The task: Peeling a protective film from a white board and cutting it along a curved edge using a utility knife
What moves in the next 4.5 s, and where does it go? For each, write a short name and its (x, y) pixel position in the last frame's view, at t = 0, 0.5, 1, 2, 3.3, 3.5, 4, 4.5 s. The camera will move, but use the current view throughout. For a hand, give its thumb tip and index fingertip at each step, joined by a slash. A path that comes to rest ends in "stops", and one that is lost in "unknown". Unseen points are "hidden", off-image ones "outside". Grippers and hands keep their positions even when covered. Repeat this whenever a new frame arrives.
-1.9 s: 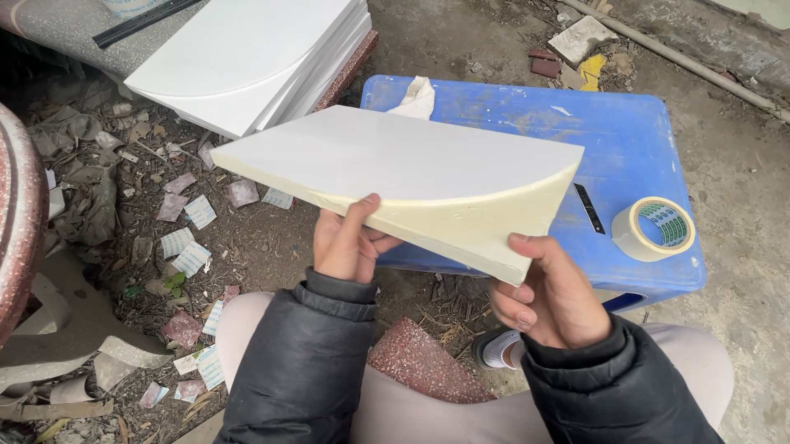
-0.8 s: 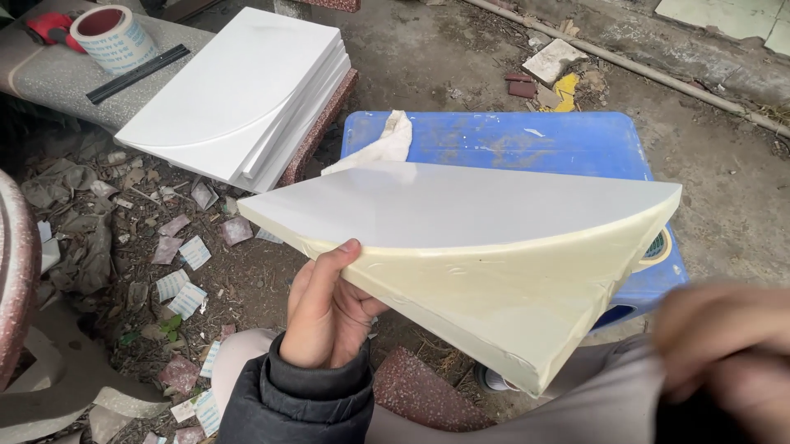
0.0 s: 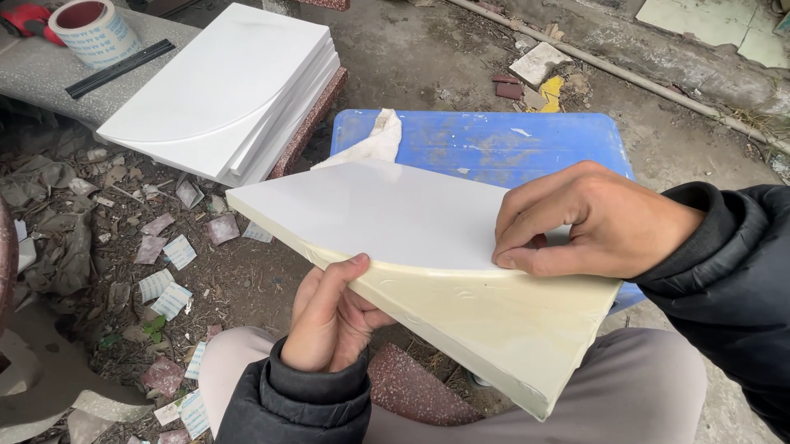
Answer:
white board with a curved edge and taped corner: (426, 243) (427, 241) (426, 242) (436, 240) (422, 230) (416, 215) (409, 224) (405, 224)
left hand: (361, 261)/(379, 249) (365, 257)/(378, 244) (369, 260)/(383, 244) (424, 269)/(420, 245) (376, 285)/(365, 251) (378, 263)/(371, 237) (371, 267)/(372, 262) (365, 292)/(363, 296)
right hand: (507, 265)/(494, 269) (516, 262)/(498, 262) (513, 268)/(505, 271) (493, 273)/(503, 271) (594, 227)/(581, 221) (548, 233)/(545, 228) (529, 247)/(543, 246) (614, 269)/(605, 236)

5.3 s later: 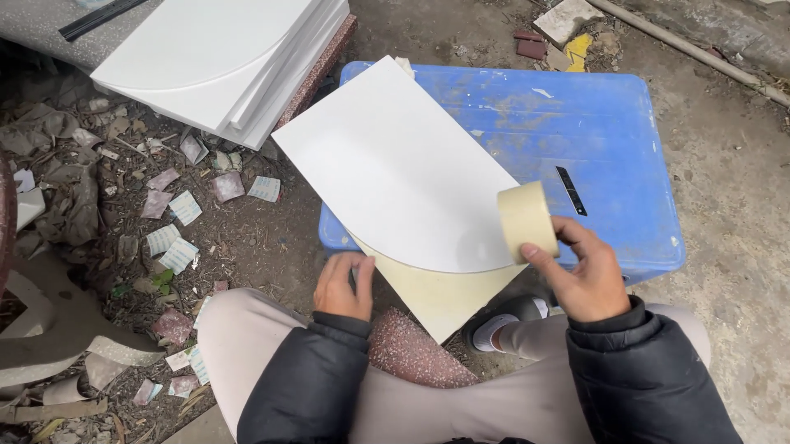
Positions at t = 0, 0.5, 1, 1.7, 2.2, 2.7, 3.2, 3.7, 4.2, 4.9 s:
cream masking tape roll with green-printed core: (527, 222) (475, 256) (490, 258) (481, 274) (454, 318) (449, 327) (449, 316) (467, 312) (466, 308) (624, 221)
strip of masking tape: hidden hidden hidden hidden hidden hidden hidden (413, 303) (407, 308) (335, 276)
left hand: (371, 260)/(366, 263) (458, 260)/(445, 256) (465, 261)/(454, 256) (458, 267)/(442, 249) (429, 319)/(425, 312) (412, 307)/(416, 307) (430, 300)/(424, 296) (395, 282)/(394, 284) (419, 298)/(392, 266) (322, 279)/(315, 263)
right hand: (522, 248)/(531, 227) (466, 283)/(469, 265) (472, 272)/(480, 259) (462, 280)/(470, 275) (433, 331)/(460, 333) (422, 312)/(470, 334) (433, 308)/(444, 305) (447, 292)/(467, 302) (448, 297)/(462, 300) (624, 198)/(633, 220)

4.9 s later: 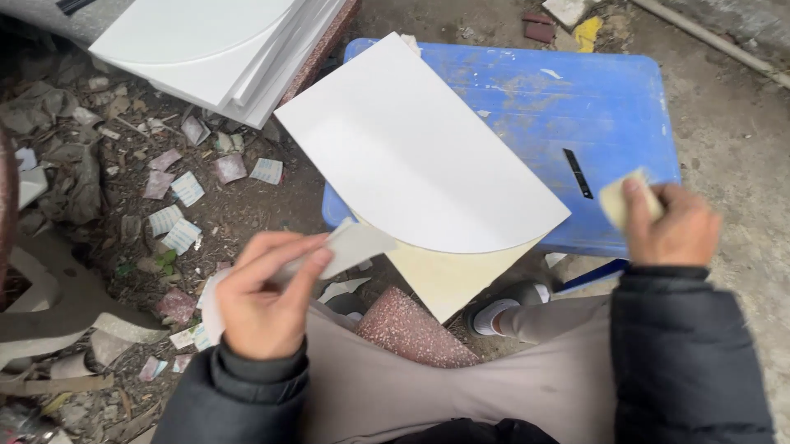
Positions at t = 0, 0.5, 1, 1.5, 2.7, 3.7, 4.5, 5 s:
cream masking tape roll with green-printed core: (630, 201) (631, 169) stops
strip of masking tape: (339, 250) (437, 272) (425, 275) stops
left hand: (327, 253)/(320, 237) (426, 273)/(434, 254) (409, 256)/(405, 254) (409, 255)/(404, 256) (404, 253)/(402, 252) (403, 253)/(399, 252) (404, 245)/(395, 243) (420, 252)/(417, 243)
right hand: (630, 179)/(638, 202) (445, 283)/(456, 242) (441, 265)/(444, 261) (442, 263)/(444, 261) (441, 260)/(445, 262) (440, 257)/(445, 258) (439, 257)/(448, 255) (446, 262)/(449, 254)

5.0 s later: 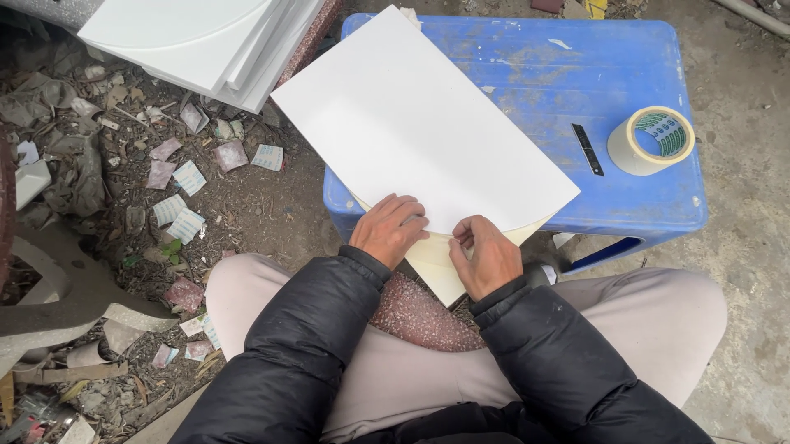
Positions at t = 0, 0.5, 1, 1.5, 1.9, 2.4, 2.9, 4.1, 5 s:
left hand: (428, 233)/(424, 224) (426, 234)/(421, 227) (424, 231)/(421, 228) (429, 230)/(423, 227) (433, 237)/(430, 226) (443, 234)/(440, 225) (416, 225)/(419, 224) (416, 223)/(409, 218) (381, 284)/(406, 249)
right hand: (454, 242)/(457, 235) (457, 246)/(462, 237) (458, 242)/(462, 234) (458, 243)/(462, 234) (457, 242)/(464, 231) (455, 241)/(465, 231) (456, 241)/(461, 239) (451, 231)/(457, 233) (441, 316)/(435, 259)

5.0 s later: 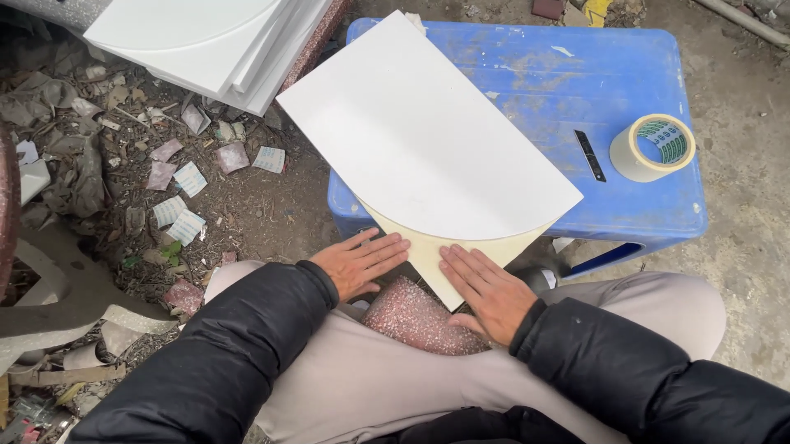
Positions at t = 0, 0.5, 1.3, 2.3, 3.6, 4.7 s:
white board with a curved edge and taped corner: (427, 150) (427, 150) (427, 149) (472, 87) (429, 101) (490, 85)
strip of masking tape: (427, 253) (427, 253) (427, 253) (500, 135) (414, 154) (567, 138)
left hand: (383, 289)/(409, 254) (403, 253)/(415, 245) (420, 254)/(420, 257) (452, 143)/(460, 166) (365, 153)/(379, 167) (524, 146)/(541, 164)
right hand: (444, 322)/(438, 265) (445, 309)/(444, 253) (485, 260)/(475, 264) (570, 134)/(538, 146) (467, 165)/(453, 176) (628, 148)/(598, 127)

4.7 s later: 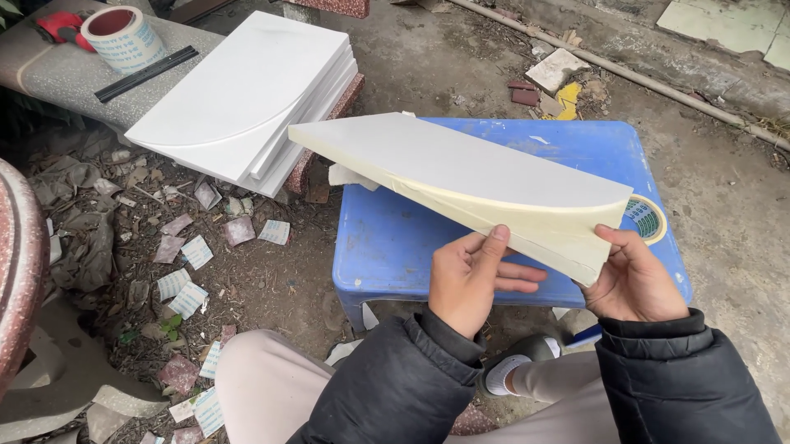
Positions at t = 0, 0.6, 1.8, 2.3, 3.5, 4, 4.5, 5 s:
white board with a curved edge and taped corner: (475, 176) (475, 192) (468, 175) (461, 189) (412, 217) (447, 216) (428, 208) (423, 205)
strip of masking tape: (543, 223) (541, 246) (535, 215) (522, 246) (392, 282) (406, 285) (385, 285) (377, 285)
left hand: (507, 231)/(524, 245) (495, 234)/(514, 282) (484, 212)/(477, 236) (436, 218)/(453, 243) (350, 236)/(335, 215) (380, 220)/(380, 203) (357, 230)/(354, 231) (341, 278)/(323, 278)
right hand: (601, 228)/(574, 209) (601, 250)/(581, 226) (593, 221)/(568, 203) (579, 258)/(557, 231) (432, 310)/(429, 279) (422, 319)/(414, 318) (392, 313)/(396, 312) (391, 318)/(380, 332)

